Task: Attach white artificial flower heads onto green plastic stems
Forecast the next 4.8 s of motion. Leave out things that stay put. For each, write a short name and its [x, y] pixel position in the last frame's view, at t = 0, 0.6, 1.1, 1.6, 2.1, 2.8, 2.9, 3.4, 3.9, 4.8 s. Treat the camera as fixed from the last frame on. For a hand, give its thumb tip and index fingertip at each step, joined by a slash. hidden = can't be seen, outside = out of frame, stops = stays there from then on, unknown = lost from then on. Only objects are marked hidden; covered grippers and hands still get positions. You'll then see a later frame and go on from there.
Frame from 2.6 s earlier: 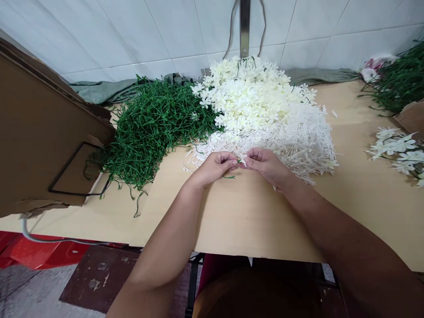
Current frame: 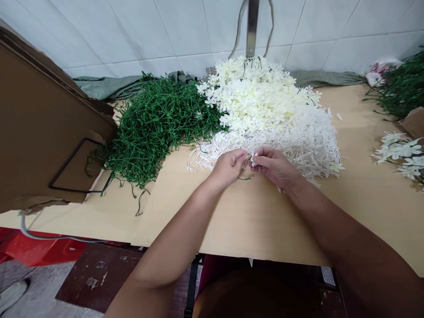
left hand: [248, 156]/[245, 166] [251, 155]/[249, 163] [252, 153]/[250, 163] [252, 152]/[250, 163] [250, 150]/[248, 161] [250, 152]/[242, 162] [249, 153]/[243, 163] [251, 150]/[246, 160] [253, 155]/[245, 157] [245, 151]/[244, 162]

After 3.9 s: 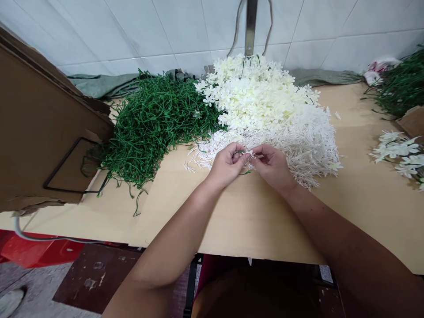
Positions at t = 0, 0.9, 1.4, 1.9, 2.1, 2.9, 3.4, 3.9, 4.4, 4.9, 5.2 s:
green plastic stem: [243, 173] [240, 172] [237, 175] [236, 178] [237, 178] [236, 179] [238, 180] [237, 181] [239, 181] [238, 179] [242, 178]
left hand: [252, 155]/[244, 156] [244, 150]/[243, 161] [250, 151]/[238, 165] [252, 154]/[239, 166] [252, 154]/[238, 166] [251, 156]/[244, 168] [253, 156]/[246, 168] [253, 158]/[247, 171] [255, 160]/[251, 174] [252, 155]/[241, 168] [255, 152]/[249, 166]
right hand: [246, 159]/[250, 156] [249, 153]/[255, 160] [251, 155]/[257, 162] [249, 158]/[253, 162] [248, 159]/[254, 163] [249, 165]/[255, 166] [250, 165]/[256, 167] [247, 164]/[256, 169] [251, 167]/[255, 169] [248, 163]/[255, 167] [247, 161]/[257, 167]

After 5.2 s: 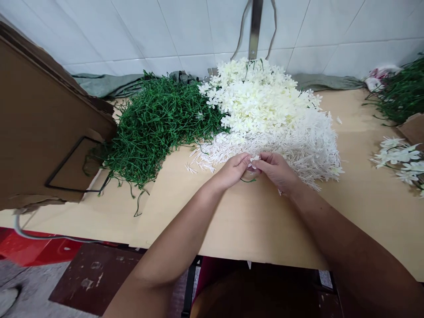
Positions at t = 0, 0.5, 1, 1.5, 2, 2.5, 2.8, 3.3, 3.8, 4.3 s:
green plastic stem: [244, 180] [250, 149] [235, 161] [241, 188] stops
white artificial flower head: [254, 162] [255, 159] [256, 156] [265, 187] stops
white artificial flower head: hidden hidden hidden hidden hidden hidden hidden [248, 153] [257, 180] [260, 183]
left hand: [257, 155]/[251, 168] [251, 154]/[252, 156] [243, 154]/[243, 157] [241, 160]/[245, 160] [242, 160]/[244, 161] [238, 158]/[240, 159] [238, 160]/[238, 160] [244, 147]/[241, 148] [248, 157]/[250, 155] [254, 179]/[259, 182]
right hand: [249, 163]/[259, 170] [266, 146]/[272, 156] [258, 170]/[253, 174] [263, 157]/[260, 161] [261, 155]/[260, 151] [266, 149]/[267, 150] [272, 145]/[273, 145] [259, 153]/[258, 155] [258, 155]/[260, 155] [262, 154]/[267, 153]

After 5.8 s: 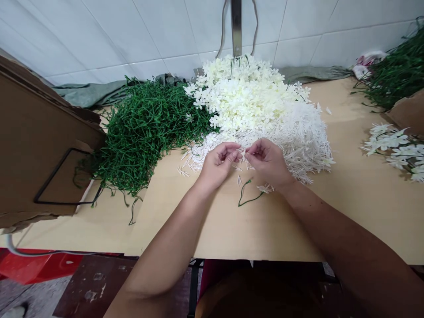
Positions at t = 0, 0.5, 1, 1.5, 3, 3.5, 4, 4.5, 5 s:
green plastic stem: [243, 200] [243, 200] [243, 200] [243, 200] [227, 173] [224, 180] [227, 179] [229, 177] [230, 176]
white artificial flower head: [265, 189] [265, 189] [265, 189] [265, 189] [240, 159] [236, 182] [242, 180] [243, 177] [245, 175]
left hand: [241, 154]/[240, 150] [242, 157]/[240, 156] [241, 157]/[239, 158] [246, 167]/[239, 168] [237, 161]/[232, 163] [239, 159]/[234, 161] [240, 159]/[236, 162] [240, 157]/[236, 162] [241, 157]/[232, 163]
right hand: [245, 155]/[252, 155] [240, 156]/[251, 155] [238, 158]/[242, 153] [239, 157]/[247, 157] [243, 157]/[248, 157] [245, 155]/[250, 155] [237, 160]/[246, 159] [234, 161]/[245, 161] [233, 161]/[243, 163]

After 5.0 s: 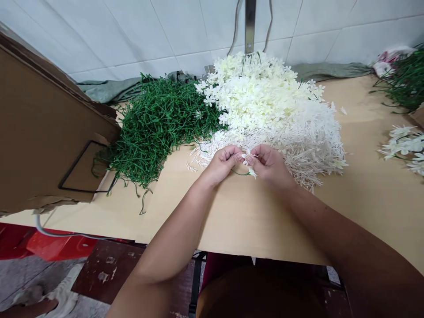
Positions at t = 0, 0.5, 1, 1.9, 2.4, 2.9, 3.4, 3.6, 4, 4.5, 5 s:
left hand: [249, 154]/[240, 161] [250, 157]/[241, 162] [248, 153]/[240, 162] [254, 154]/[244, 164] [254, 155]/[243, 164] [254, 152]/[246, 163] [254, 155]/[247, 166] stops

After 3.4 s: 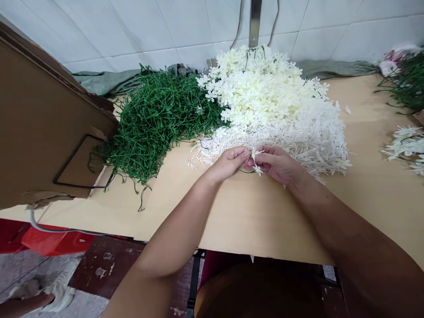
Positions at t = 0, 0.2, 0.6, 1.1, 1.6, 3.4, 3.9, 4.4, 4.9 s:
left hand: [258, 153]/[249, 164] [258, 152]/[249, 164] [257, 154]/[249, 165] [258, 152]/[249, 163] [258, 152]/[247, 164] [258, 149]/[250, 161] [256, 151]/[250, 162] [254, 151]/[250, 162] [252, 148]/[249, 153]
right hand: [252, 158]/[257, 157] [252, 158]/[259, 156] [252, 159]/[259, 159] [248, 161]/[259, 159] [252, 159]/[261, 156] outside/[419, 130] [298, 145]/[302, 137] [257, 132]/[256, 131] [249, 130]/[247, 134]

